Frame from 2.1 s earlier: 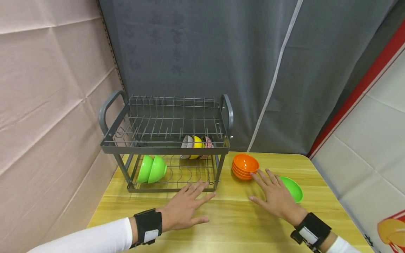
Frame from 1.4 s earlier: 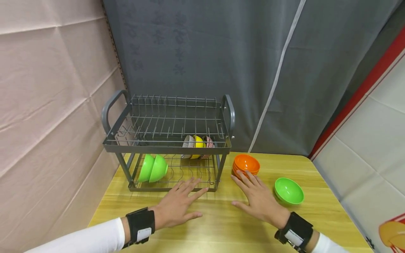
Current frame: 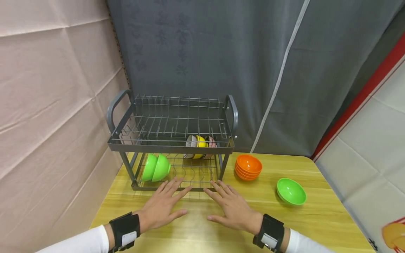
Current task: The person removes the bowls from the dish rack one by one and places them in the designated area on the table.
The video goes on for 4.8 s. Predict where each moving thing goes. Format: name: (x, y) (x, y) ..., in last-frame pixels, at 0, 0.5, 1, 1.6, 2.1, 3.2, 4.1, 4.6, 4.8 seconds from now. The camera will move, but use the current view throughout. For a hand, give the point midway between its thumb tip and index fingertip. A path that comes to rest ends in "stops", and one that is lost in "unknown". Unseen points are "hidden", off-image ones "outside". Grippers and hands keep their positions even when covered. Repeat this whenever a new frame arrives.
green plastic bowl: (162, 168) (162, 168) (162, 168) (162, 168) (163, 166) (162, 167) (167, 168) (169, 169) (170, 170)
left hand: (190, 201) (183, 193) (171, 176) (164, 167) (160, 166) (158, 176) (163, 176) (165, 175) (166, 175)

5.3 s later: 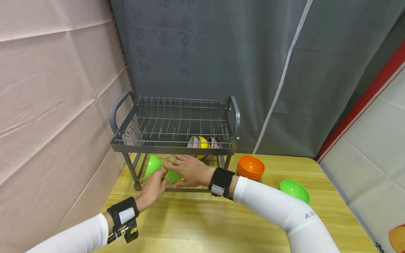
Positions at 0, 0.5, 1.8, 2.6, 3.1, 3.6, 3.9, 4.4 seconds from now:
green plastic bowl: (173, 174) (172, 175) (173, 166) (182, 166) (188, 170) (193, 173) (195, 174) (202, 177)
left hand: (170, 175) (170, 180) (172, 181) (177, 185) (180, 189) (187, 193) (188, 194) (200, 200)
right hand: (168, 178) (175, 177) (180, 180) (188, 187) (194, 192) (199, 196) (201, 199) (209, 202)

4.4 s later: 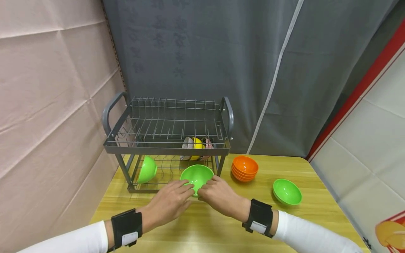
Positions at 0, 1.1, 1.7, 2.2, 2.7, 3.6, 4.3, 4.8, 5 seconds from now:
green plastic bowl: (197, 177) (225, 180) (246, 173) (269, 169) (286, 176) (284, 186) stops
left hand: (194, 200) (206, 211) stops
right hand: (203, 202) (231, 205) (253, 200) (274, 192) (287, 194) (286, 204) (282, 202) (276, 189) (269, 186)

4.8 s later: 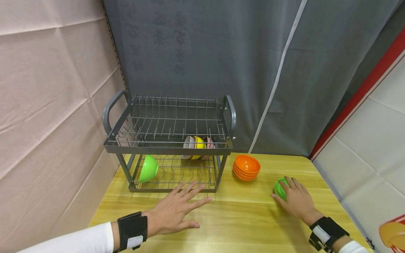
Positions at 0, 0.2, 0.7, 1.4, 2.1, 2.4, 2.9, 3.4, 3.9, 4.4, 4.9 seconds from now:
left hand: (207, 214) (206, 213) (206, 211) (204, 209) (199, 207) (196, 206) (192, 201) (182, 189) (160, 167) (150, 163) (148, 173)
right hand: (278, 190) (272, 186) (253, 187) (228, 196) (212, 199) (206, 200) (200, 199) (196, 198) (196, 198) unknown

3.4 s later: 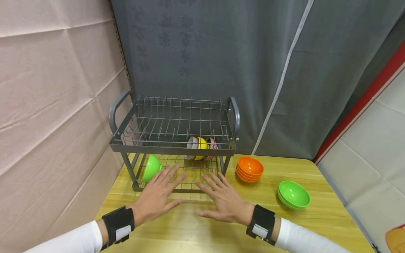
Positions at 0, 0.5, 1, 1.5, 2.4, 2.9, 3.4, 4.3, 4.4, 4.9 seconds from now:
green plastic bowl: (152, 167) (152, 167) (154, 165) (153, 166) (156, 166) (161, 166) (164, 166) (164, 167) (164, 167) (170, 169)
left hand: (185, 189) (163, 167) (154, 163) (152, 173) (154, 171) (159, 171) (165, 174) (166, 178) (166, 179) (171, 186)

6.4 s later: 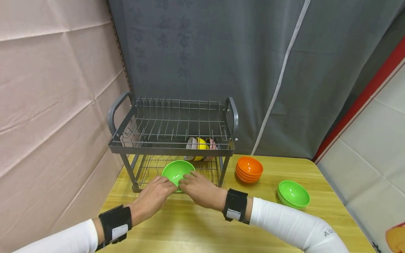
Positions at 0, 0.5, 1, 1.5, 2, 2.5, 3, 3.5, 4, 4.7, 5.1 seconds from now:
green plastic bowl: (178, 173) (180, 174) (182, 173) (185, 176) (187, 176) (193, 176) (202, 176) (211, 178) (220, 181) (239, 184) (257, 179)
left hand: (171, 193) (174, 193) (181, 194) (182, 189) unknown
right hand: (184, 192) (188, 195) (190, 195) (193, 196) (195, 195) (202, 195) (211, 197) (220, 199) (228, 202) (247, 205) (262, 199)

